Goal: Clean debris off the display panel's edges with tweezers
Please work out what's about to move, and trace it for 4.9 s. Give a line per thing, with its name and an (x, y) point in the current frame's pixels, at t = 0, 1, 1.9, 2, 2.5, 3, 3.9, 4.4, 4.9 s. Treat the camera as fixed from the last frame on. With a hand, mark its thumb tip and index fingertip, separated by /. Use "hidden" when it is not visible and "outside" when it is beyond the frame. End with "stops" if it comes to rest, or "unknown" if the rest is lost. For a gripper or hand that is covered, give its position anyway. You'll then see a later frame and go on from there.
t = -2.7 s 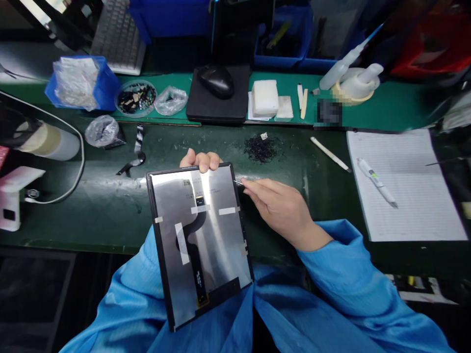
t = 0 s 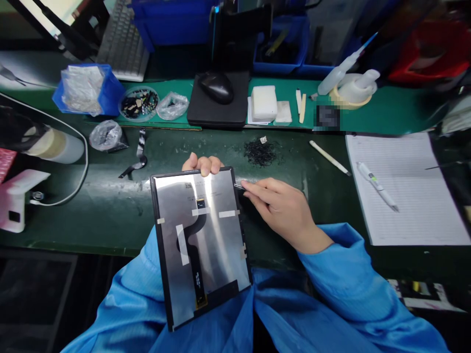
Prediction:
tablet display panel with silver back: (201, 245) hidden (201, 243) (201, 243) (201, 241) (200, 242) (197, 236) stops
metal tweezers: (243, 189) (244, 191) (246, 191) (246, 191) (249, 190) (259, 187) (262, 195) stops
right hand: (249, 192)/(241, 184) (249, 195)/(241, 186) (248, 196)/(241, 187) (249, 195)/(241, 187) (249, 194)/(242, 188) (254, 189)/(248, 184) (246, 193)/(247, 198) (269, 175)/(268, 186) (247, 197)/(243, 199)

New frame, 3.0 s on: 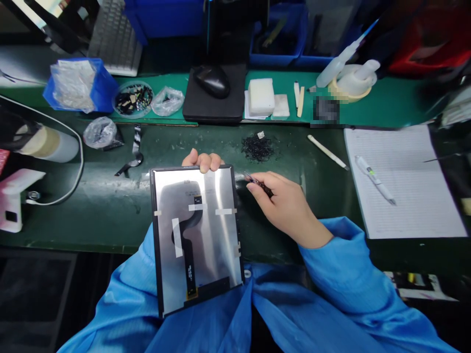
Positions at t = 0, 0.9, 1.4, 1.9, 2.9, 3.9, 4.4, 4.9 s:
tablet display panel with silver back: (197, 238) (194, 233) (192, 233) (193, 231) (194, 227) stops
metal tweezers: (256, 182) (259, 190) (260, 192) (256, 191) hidden hidden hidden hidden
left hand: (194, 149)/(201, 175) (203, 150)/(207, 184) (206, 152)/(207, 182) (203, 153)/(205, 182) (215, 153)/(217, 182) stops
right hand: (251, 185)/(245, 180) (242, 189)/(244, 194) (266, 171)/(265, 181) (243, 193)/(239, 195) (241, 204)/(247, 204) (242, 201)/(245, 204) (245, 204)/(248, 205) (245, 203)/(250, 205)

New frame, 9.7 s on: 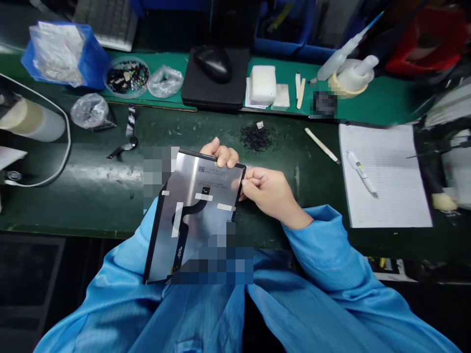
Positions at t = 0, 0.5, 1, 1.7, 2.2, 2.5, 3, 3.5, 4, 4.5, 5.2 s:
right hand: (242, 186)/(239, 189) (241, 183)/(243, 192) (238, 181)/(242, 191) (241, 185)/(242, 193) (240, 185)/(244, 193) (241, 187)/(245, 193) (240, 186)/(243, 193) (242, 186)/(245, 193) (241, 186)/(246, 193) stops

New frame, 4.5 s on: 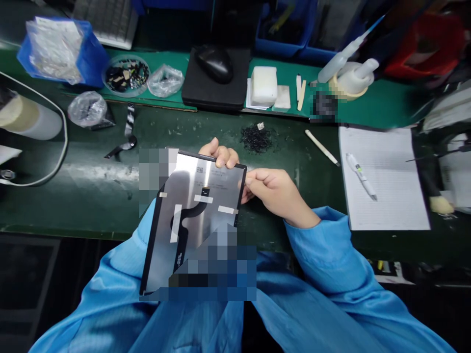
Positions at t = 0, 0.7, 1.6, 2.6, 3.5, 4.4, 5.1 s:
right hand: (243, 185)/(246, 195) (245, 187)/(249, 196) (239, 185)/(237, 190) (243, 188)/(244, 194) (242, 188)/(244, 193) (243, 187)/(247, 194) (243, 187)/(243, 192)

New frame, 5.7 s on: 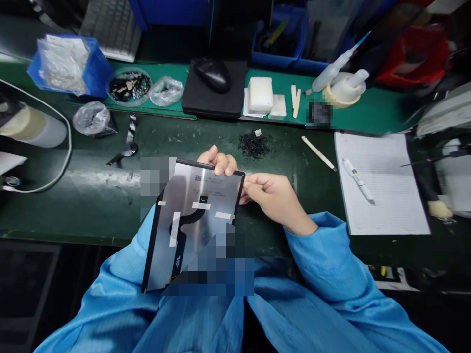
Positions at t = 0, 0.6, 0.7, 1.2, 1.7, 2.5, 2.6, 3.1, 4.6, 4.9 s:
right hand: (241, 187)/(240, 194) (240, 194)/(243, 199) (242, 195)/(245, 201) (258, 184)/(256, 188) (244, 185)/(243, 188) (242, 190)/(243, 200) (241, 192)/(241, 201) (241, 192)/(242, 202) (242, 193)/(247, 202) (242, 194)/(248, 203)

